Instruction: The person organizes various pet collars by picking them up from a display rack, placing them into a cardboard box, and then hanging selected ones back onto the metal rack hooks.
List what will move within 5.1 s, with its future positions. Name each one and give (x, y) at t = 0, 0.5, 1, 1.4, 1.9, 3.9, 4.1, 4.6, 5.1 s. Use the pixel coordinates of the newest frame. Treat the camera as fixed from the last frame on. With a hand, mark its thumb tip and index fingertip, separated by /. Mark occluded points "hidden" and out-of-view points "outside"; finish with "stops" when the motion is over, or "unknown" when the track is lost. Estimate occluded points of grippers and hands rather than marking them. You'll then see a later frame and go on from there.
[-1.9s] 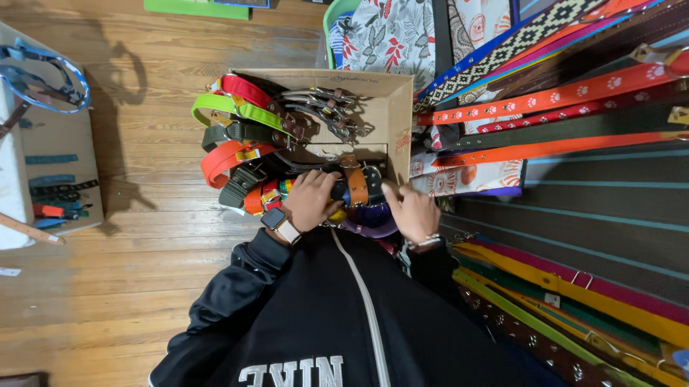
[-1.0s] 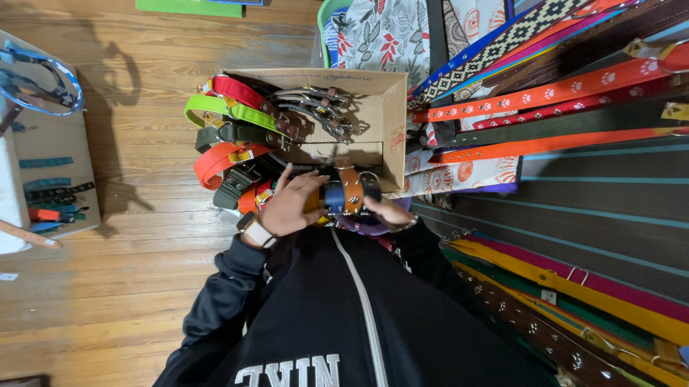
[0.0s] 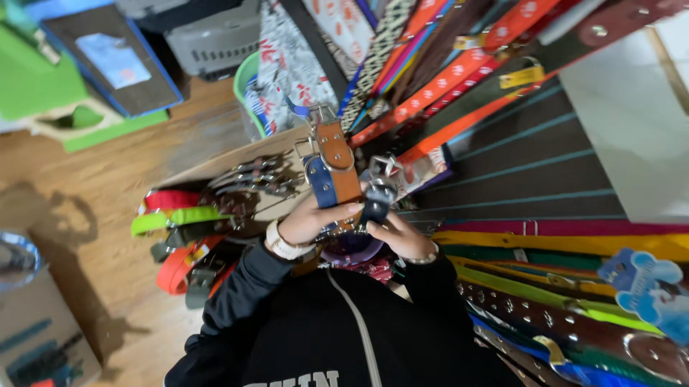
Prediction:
black studded leather collar: (377, 202) (418, 211) (452, 189) (510, 137) (512, 121) (547, 111) (559, 99) (605, 81) (605, 81)
tan studded leather collar: (341, 172) (393, 173) (393, 157) (366, 143) (369, 157) (356, 169) (357, 169) (409, 163) (416, 176)
navy studded leather collar: (321, 185) (374, 180) (372, 169) (353, 161) (353, 174) (341, 181) (341, 182) (386, 173) (387, 177)
left hand: (361, 203)/(370, 185) (408, 205)/(414, 193) (404, 193)/(415, 188) (388, 169)/(400, 159) (391, 187)/(406, 174) (361, 201)/(380, 211) (387, 200)/(400, 211) (412, 193)/(427, 182) (416, 197)/(430, 197)
right hand: (373, 222)/(360, 205) (429, 201)/(430, 184) (508, 168)/(494, 159) (623, 122)/(597, 119) (607, 92)/(641, 70) (679, 52)/outside outside (490, 149)/(486, 139) (459, 163)/(431, 144)

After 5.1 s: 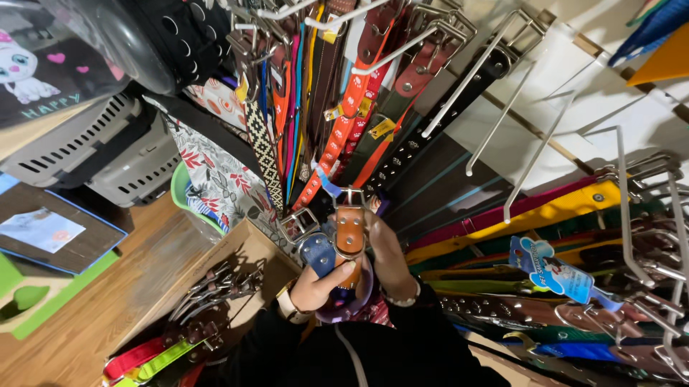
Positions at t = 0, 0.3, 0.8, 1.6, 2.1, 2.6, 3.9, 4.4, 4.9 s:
tan studded leather collar: (349, 236) (350, 245) (354, 220) (376, 177) (400, 153) (386, 174) (410, 144) stops
navy studded leather collar: (319, 256) (315, 253) (281, 251) (284, 243) (292, 243) (299, 245) (331, 257) (333, 259) (352, 223)
left hand: (352, 262)/(366, 254) (341, 260)/(351, 251) (305, 249)/(329, 226) (309, 240)/(332, 225) (315, 238)/(339, 227) (325, 244)/(346, 233) (318, 258)/(350, 277) (333, 260)/(349, 277) (319, 248)/(328, 227)
right hand: (369, 222)/(346, 207) (363, 212)/(352, 207) (404, 179)/(398, 195) (469, 104)/(463, 96) (473, 90)/(482, 89) (427, 92)/(469, 53) (347, 235)/(327, 245) (339, 228)/(329, 224) (394, 186)/(377, 174)

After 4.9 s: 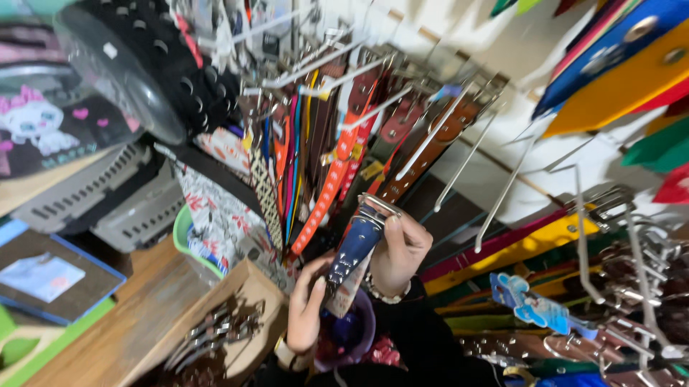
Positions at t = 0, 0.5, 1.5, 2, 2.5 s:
navy studded leather collar: (351, 254) (360, 230) (381, 209) (399, 191) (394, 204)
left hand: (320, 280)/(329, 260) (322, 274)/(337, 262) (324, 272)/(339, 266) (327, 271)/(339, 269) (333, 276)/(344, 272)
right hand: (388, 217)/(372, 207) (417, 215)/(391, 206) (425, 145)/(421, 167) (439, 152)/(447, 159) (395, 171)/(428, 148)

